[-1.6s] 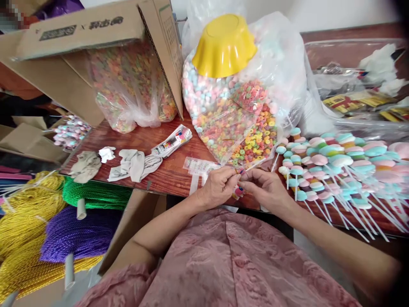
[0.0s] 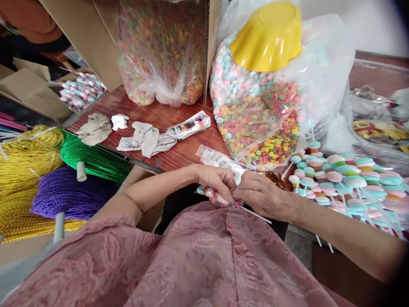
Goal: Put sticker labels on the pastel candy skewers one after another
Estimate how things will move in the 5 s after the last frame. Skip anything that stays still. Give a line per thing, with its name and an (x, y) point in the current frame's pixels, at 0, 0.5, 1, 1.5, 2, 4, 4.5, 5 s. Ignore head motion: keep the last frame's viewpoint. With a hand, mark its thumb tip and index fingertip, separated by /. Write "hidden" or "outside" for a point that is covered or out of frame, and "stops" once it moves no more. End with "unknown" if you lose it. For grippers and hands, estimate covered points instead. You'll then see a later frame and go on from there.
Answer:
wrapped pastel candy skewer: (225, 200) (244, 182) (253, 156) (217, 177) hidden hidden hidden hidden
pastel candy skewer with blue-white end marshmallow: hidden hidden hidden hidden hidden (314, 188) (276, 177) (265, 175)
left hand: (234, 209)/(229, 204) (244, 180)/(236, 177) unknown
right hand: (241, 198)/(233, 202) (247, 176)/(246, 180) (259, 154)/(260, 163) (211, 181)/(216, 183) (290, 171)/(282, 172) (369, 208)/(360, 191) (303, 192)/(299, 188) (297, 182)/(290, 181)

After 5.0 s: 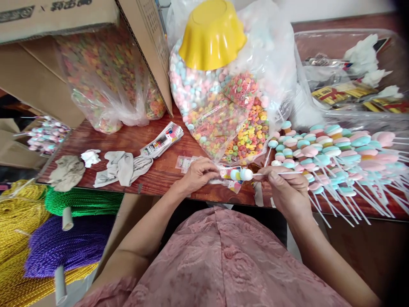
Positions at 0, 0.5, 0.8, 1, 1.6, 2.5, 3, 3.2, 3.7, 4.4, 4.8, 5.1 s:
pastel candy skewer with blue-white end marshmallow: (241, 175) (238, 167) (237, 167) (235, 168) (234, 168) (224, 165) (225, 165) (225, 163) (227, 164) (229, 167) (225, 169) (229, 163)
clear printed candy wrapper: (225, 178) (227, 171) (226, 170) (226, 171) (227, 170) (219, 170) (220, 171) (219, 169) (219, 167) (219, 168) (223, 170) (226, 164)
left hand: (220, 174)/(221, 174) (233, 179)/(228, 169) (236, 180)/(223, 170) (243, 182)/(228, 174) (245, 180)/(231, 175) (239, 184)/(229, 175) (235, 183)/(227, 174) (226, 176)/(220, 171) (226, 173)/(214, 169) (231, 173)/(216, 170) (233, 175)/(223, 171) (238, 172)/(236, 157)
right hand: (270, 174)/(265, 175) (267, 168)/(262, 166) (270, 157)/(263, 159) (260, 160)/(256, 164) (250, 154)/(254, 170) (238, 143)/(246, 152) (238, 145)/(245, 154) (240, 143)/(248, 154) (251, 143)/(258, 158) (260, 158)/(259, 168) (233, 161)/(240, 173) (239, 149)/(239, 161)

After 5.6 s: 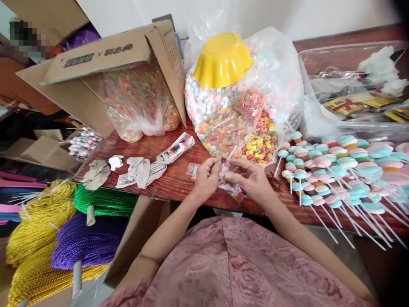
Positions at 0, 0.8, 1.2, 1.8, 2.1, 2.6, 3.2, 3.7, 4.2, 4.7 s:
pastel candy skewer with blue-white end marshmallow: (223, 171) (211, 201) (226, 201) (230, 200) (229, 192) (225, 188) (230, 193) (224, 191) (222, 193) (230, 190)
clear printed candy wrapper: (223, 172) (210, 202) (226, 202) (230, 200) (229, 193) (223, 191) (228, 196) (221, 196) (219, 197) (231, 193)
gold twist tie: hidden hidden hidden hidden hidden (272, 173) (242, 188) (234, 181) (233, 182) (231, 184)
left hand: (224, 163)/(222, 170) (229, 192)/(221, 199) (222, 198)/(221, 203) (235, 198)/(230, 208) (236, 184)/(230, 193) (239, 177)/(236, 183) (245, 186)/(242, 190) (234, 183)/(231, 184) (234, 184)/(232, 188) (234, 181)/(239, 183)
right hand: (227, 173)/(228, 166) (232, 187)/(220, 186) (228, 197)/(230, 202) (250, 192)/(246, 189) (269, 180)/(266, 183) (276, 173)/(273, 177) (241, 191)/(255, 187) (248, 193)/(235, 193) (241, 192)/(237, 197) (239, 184)/(230, 182)

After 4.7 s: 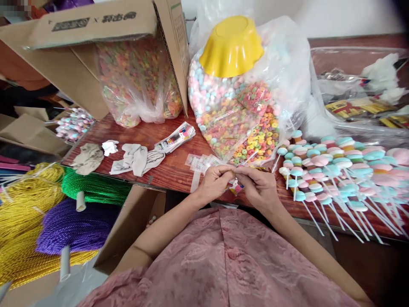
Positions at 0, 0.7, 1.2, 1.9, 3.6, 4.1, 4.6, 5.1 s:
pastel candy skewer with blue-white end marshmallow: (233, 182) (232, 180) (236, 185) (219, 208) hidden hidden hidden hidden
clear printed candy wrapper: (233, 185) (232, 184) (234, 187) (214, 207) hidden hidden hidden hidden
left hand: (238, 174)/(242, 175) (235, 172)/(237, 175) (243, 183)/(231, 193) (234, 220)/(234, 217) (194, 196)/(201, 193) (225, 175)/(226, 177) stops
right hand: (242, 176)/(234, 174) (236, 180)/(241, 171) (235, 187)/(238, 191) (242, 212)/(233, 213) (216, 194)/(210, 199) (338, 153)/(330, 156) unknown

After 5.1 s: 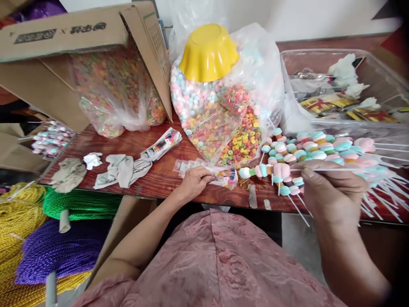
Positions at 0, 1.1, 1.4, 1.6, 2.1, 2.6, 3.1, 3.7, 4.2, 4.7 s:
pastel candy skewer with pink end marshmallow: (273, 171) (254, 174) (247, 179) (242, 180) (236, 178) (230, 177) (227, 179) (223, 184) (221, 179) (227, 178)
clear printed candy wrapper: (222, 177) (221, 179) (222, 179) (223, 180) (223, 178) (223, 178) (219, 174) (218, 183) (211, 181) (219, 181)
left hand: (212, 177)/(215, 179) (214, 179)/(216, 180) (214, 179)/(216, 180) (214, 179)/(216, 181) (215, 179)/(216, 172) (231, 191)/(221, 178) (228, 183)/(215, 177) (230, 197)/(217, 183) (212, 189)/(205, 181) (227, 190)/(220, 184)
right hand: (302, 170)/(308, 167) (275, 177)/(279, 176) (268, 186)/(267, 185) (263, 184)/(263, 183) (256, 180)/(256, 179) (248, 179)/(248, 177) (243, 190)/(240, 191) (237, 184)/(236, 189) (238, 176)/(237, 179) (239, 170)/(240, 176)

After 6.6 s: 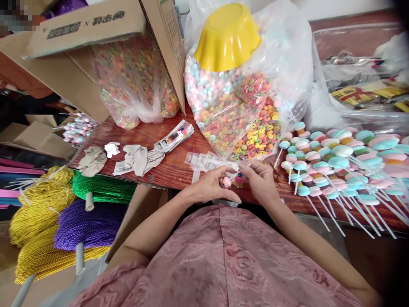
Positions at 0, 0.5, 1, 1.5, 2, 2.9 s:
clear printed candy wrapper: (233, 182) (232, 178) (224, 185) (228, 179) (221, 186) (227, 189)
left hand: (240, 201)/(238, 179) (233, 191)/(230, 182) (233, 203)/(225, 196) (235, 194)/(234, 185) (233, 196)/(232, 191) (230, 190)/(224, 193)
right hand: (240, 165)/(242, 174) (252, 158)/(256, 172) (251, 166)/(251, 175) (255, 163)/(256, 171) (247, 175)/(248, 185) (244, 175)/(248, 185)

